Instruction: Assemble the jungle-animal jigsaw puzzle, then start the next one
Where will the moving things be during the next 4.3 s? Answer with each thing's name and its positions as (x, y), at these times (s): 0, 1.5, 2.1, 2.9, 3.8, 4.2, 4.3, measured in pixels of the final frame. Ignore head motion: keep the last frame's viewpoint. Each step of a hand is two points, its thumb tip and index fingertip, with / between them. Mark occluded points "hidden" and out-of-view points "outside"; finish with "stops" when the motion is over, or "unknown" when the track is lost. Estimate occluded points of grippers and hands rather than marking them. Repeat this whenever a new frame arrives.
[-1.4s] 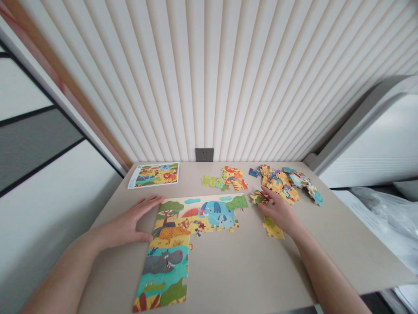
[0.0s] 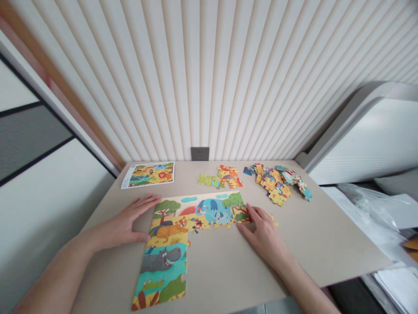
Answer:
yellow and green puzzle piece: (274, 221) (274, 221) (266, 221) (260, 227) (235, 235) (239, 236) (239, 237)
right hand: (241, 223)/(244, 204) (250, 223)/(238, 220) (267, 230)/(269, 212) (262, 234)/(267, 213) (244, 249)/(239, 229) (245, 248)/(242, 238) (245, 247)/(242, 235)

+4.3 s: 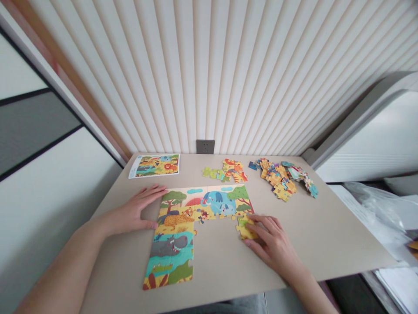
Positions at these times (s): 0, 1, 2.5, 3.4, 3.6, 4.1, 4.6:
yellow and green puzzle piece: (247, 228) (210, 265) (198, 262) (198, 260) (198, 260) (236, 232) (255, 209)
right hand: (249, 239)/(246, 228) (212, 282)/(208, 243) (209, 275)/(201, 242) (209, 274)/(202, 244) (209, 274)/(202, 245) (246, 242)/(242, 219) (262, 214)/(255, 197)

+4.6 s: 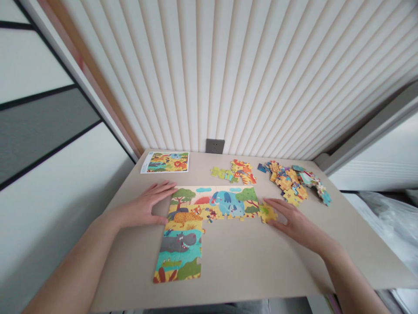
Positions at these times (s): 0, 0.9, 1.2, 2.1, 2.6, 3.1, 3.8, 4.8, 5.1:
red lion mane puzzle piece: (238, 166) (238, 166) (238, 166) (239, 162) (239, 177) (239, 214) (253, 205) (244, 205) (244, 205)
right hand: (270, 218)/(263, 200) (225, 181)/(221, 164) (226, 184)/(224, 170) (236, 164)/(238, 158) (243, 173)/(243, 175) (246, 211)/(243, 201) (259, 203)/(260, 190) (250, 210)/(249, 198) (250, 210)/(249, 200)

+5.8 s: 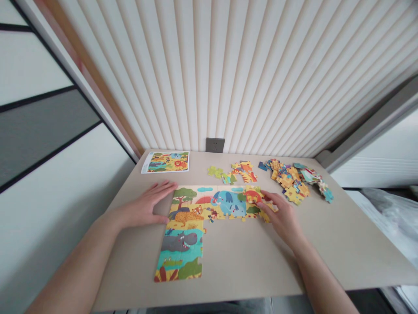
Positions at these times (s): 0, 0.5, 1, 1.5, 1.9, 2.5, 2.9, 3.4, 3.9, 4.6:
red lion mane puzzle piece: (253, 196) (253, 197) (222, 181) (213, 178) stops
lion cub puzzle piece: (244, 167) (244, 167) (244, 167) (244, 167) (241, 169) (245, 169) (249, 176) (260, 218) (263, 230) (260, 231)
right hand: (259, 202)/(259, 193) (260, 202)/(259, 193) (227, 185)/(226, 178) (237, 176)/(236, 163) (240, 175)/(237, 164) (243, 175)/(241, 162) (248, 183)/(245, 169) (266, 225)/(260, 207) (272, 242)/(266, 216) (267, 241)/(261, 217)

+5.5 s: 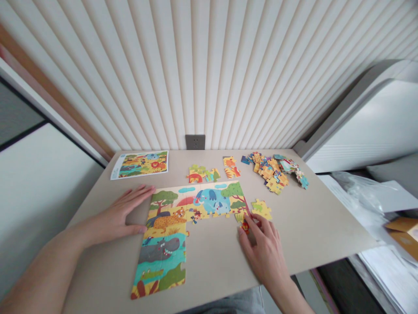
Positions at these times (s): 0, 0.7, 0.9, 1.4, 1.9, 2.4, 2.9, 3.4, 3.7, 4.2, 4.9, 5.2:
orange striped corner puzzle piece: (232, 171) (232, 171) (232, 171) (232, 171) (232, 171) (232, 171) (232, 171) (232, 171) (232, 171) (232, 171) (234, 171) (238, 176)
left hand: (144, 227)/(152, 190) (144, 226)/(151, 190) (144, 226)/(152, 190) (146, 224)/(153, 190) (148, 222)/(153, 189) (143, 234)/(149, 210) stops
right hand: (243, 231)/(243, 216) (242, 230)/(244, 216) (242, 231)/(244, 217) (241, 227)/(244, 218) (243, 227)/(248, 213) (242, 227)/(246, 213) (252, 216)/(249, 206) (237, 176)/(231, 174) (239, 177)/(235, 174) (240, 176)/(238, 167) (244, 172)/(244, 162) (244, 179)/(241, 169)

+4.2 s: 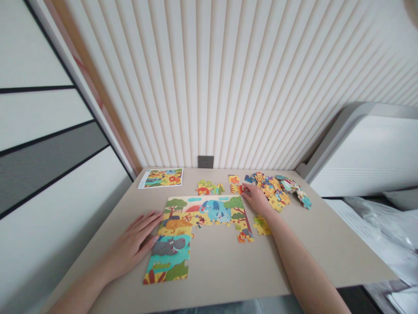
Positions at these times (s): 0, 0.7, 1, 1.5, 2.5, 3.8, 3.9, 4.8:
orange striped corner puzzle piece: (236, 188) (238, 187) (240, 191) (232, 235) (234, 249) (248, 249) stops
right hand: (243, 193)/(242, 185) (246, 188)/(247, 180) (245, 194)/(244, 186) (243, 230)/(237, 224) (244, 268)/(235, 257) (267, 271)/(252, 262) (267, 272)/(252, 262) (256, 271)/(244, 257)

